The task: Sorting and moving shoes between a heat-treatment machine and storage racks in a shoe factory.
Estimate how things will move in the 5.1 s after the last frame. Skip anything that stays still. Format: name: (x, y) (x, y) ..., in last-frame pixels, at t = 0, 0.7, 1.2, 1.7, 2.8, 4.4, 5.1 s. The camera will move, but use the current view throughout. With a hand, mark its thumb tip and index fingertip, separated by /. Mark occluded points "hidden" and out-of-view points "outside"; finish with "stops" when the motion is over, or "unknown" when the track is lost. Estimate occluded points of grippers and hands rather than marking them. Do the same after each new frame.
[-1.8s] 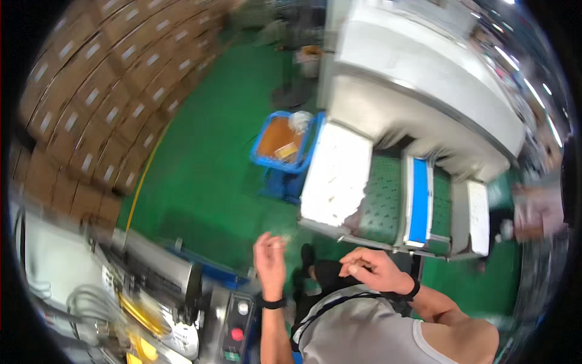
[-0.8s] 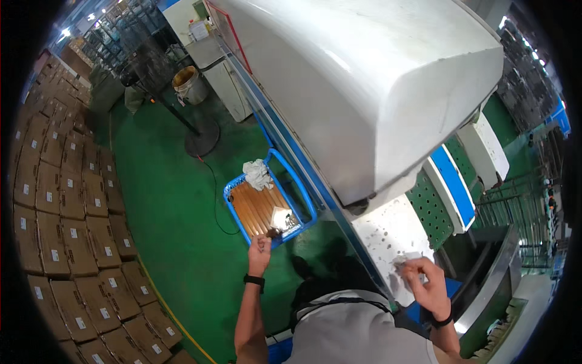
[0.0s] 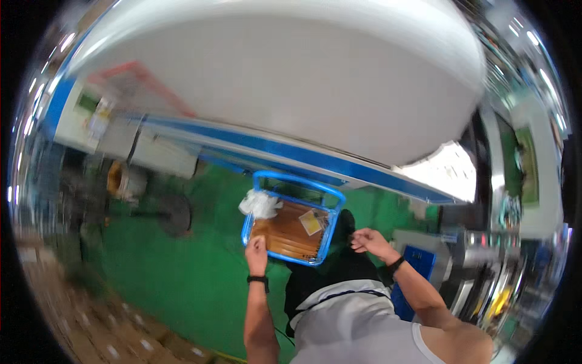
blue metal stool with wooden seat: (289, 227) (280, 229) (285, 232) (288, 235) (307, 223) (289, 193) (294, 185)
left hand: (262, 236)/(261, 238) (243, 192)/(233, 189) (254, 195)/(255, 198) (250, 199)/(253, 202) (260, 206)/(266, 208) (225, 144)/(222, 151) (234, 143)/(221, 135)
right hand: (355, 235)/(353, 236) (317, 249)/(311, 251) (321, 253)/(314, 256) (329, 251)/(323, 254) (362, 215)/(356, 228) (349, 198)/(333, 207) (361, 186)/(348, 195)

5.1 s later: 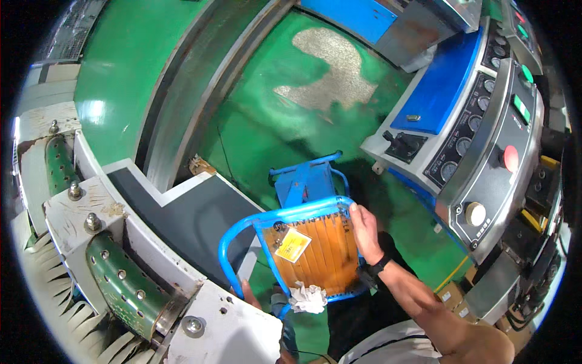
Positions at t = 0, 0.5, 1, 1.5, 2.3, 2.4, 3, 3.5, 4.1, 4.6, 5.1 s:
blue metal stool with wooden seat: (309, 250) (276, 210) (256, 189) (261, 189) (261, 189) (261, 189) (261, 189) (261, 189) (303, 219) (264, 183) (254, 179)
left hand: (246, 285)/(232, 289) (258, 282)/(237, 280) (271, 288)/(255, 295) (306, 329)/(295, 325) (342, 295)/(336, 298) (348, 295)/(343, 297) (324, 255)/(325, 253) (301, 235)/(305, 246) (321, 279)/(337, 286) (336, 274)/(346, 272) (316, 296)/(321, 285)
right hand: (353, 204)/(352, 219) (284, 140)/(290, 154) (248, 114)/(261, 132) (313, 65)/(323, 87) (253, 56)/(275, 63) (264, 48)/(284, 55) (233, 29)/(254, 28) (219, 88)/(238, 88) (239, 146)/(261, 148) (250, 155)/(266, 161) (249, 158)/(258, 162)

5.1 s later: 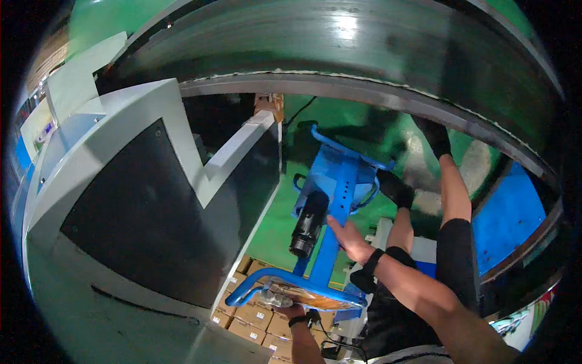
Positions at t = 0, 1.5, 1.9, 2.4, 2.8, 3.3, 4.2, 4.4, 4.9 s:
blue metal stool with wooden seat: (307, 284) (277, 233) (257, 249) (304, 246) stops
left hand: (267, 302)/(273, 286) (241, 288)/(247, 271) (235, 279)/(244, 267) (264, 320)/(268, 306) outside unknown
right hand: (329, 215)/(329, 229) (277, 129)/(275, 156) (398, 91)/(378, 115) (503, 172)/(500, 184) (504, 284)/(506, 257) outside unknown

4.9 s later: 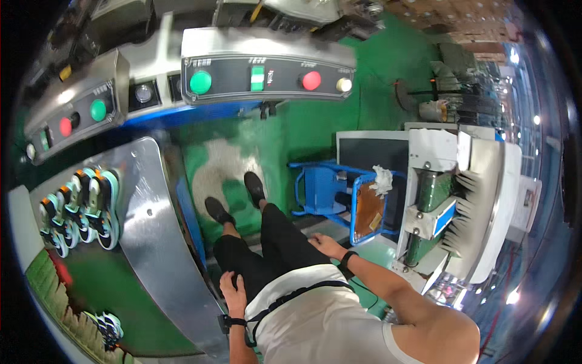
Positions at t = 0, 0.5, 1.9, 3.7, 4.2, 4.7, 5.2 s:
left hand: (238, 279)/(229, 272) (256, 271)/(249, 263) (247, 282)/(246, 287) (227, 279)/(225, 261) (246, 245)/(246, 231) (178, 251)/(182, 241) (320, 199)/(314, 197)
right hand: (307, 242)/(311, 236) (291, 242)/(298, 229) (305, 191)/(306, 186) (295, 238)/(295, 236) (299, 244)/(298, 238) (311, 283)/(310, 276) (351, 253)/(349, 248)

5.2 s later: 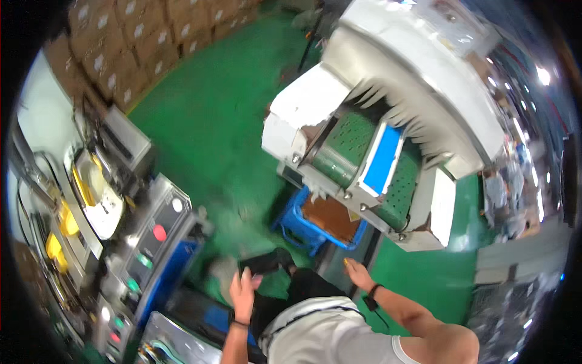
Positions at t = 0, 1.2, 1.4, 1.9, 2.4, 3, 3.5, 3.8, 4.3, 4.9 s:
black smartphone: (259, 264) (335, 223) (330, 229) hidden hidden hidden (281, 289) stops
left hand: (249, 272)/(251, 270) (258, 316)/(253, 315) (244, 355)/(244, 354) outside outside outside outside outside outside outside
right hand: (347, 265)/(346, 260) (350, 222)/(355, 223) (316, 242)/(321, 245) (246, 289)/(249, 282) (229, 311)/(231, 305) outside outside/(166, 352) (176, 363)/(159, 346) (167, 363)/(155, 351) outside

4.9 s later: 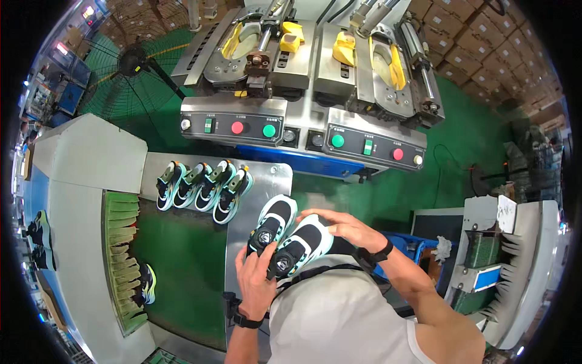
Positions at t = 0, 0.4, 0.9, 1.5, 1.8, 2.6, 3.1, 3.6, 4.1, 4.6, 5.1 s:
black, white and mint sneaker: (272, 225) (272, 225) (271, 228) (267, 253) (253, 277) (200, 301) (191, 310) (193, 316) (209, 316) (180, 363) (180, 363)
black, white and mint sneaker: (303, 247) (306, 252) (302, 258) (310, 273) (297, 289) (246, 302) (219, 293) (208, 275) (221, 268) (206, 311) (217, 305)
left hand: (269, 266)/(274, 244) (271, 266)/(275, 249) (263, 269)/(276, 258) (287, 290)/(296, 277) (285, 303)/(291, 290) (238, 311)/(239, 303) (235, 310)/(219, 310) (228, 306)/(214, 306) (248, 307)/(239, 305) (192, 314)/(191, 308) (194, 308)/(204, 301)
right hand: (329, 231)/(303, 213) (327, 234)/(309, 221) (324, 246)/(308, 232) (294, 216)/(285, 225) (287, 232)/(281, 239) (233, 254)/(234, 258) (221, 272)/(228, 278) (201, 261)/(207, 271) (213, 254)/(218, 263) (203, 288)/(212, 296) (217, 287)/(223, 295)

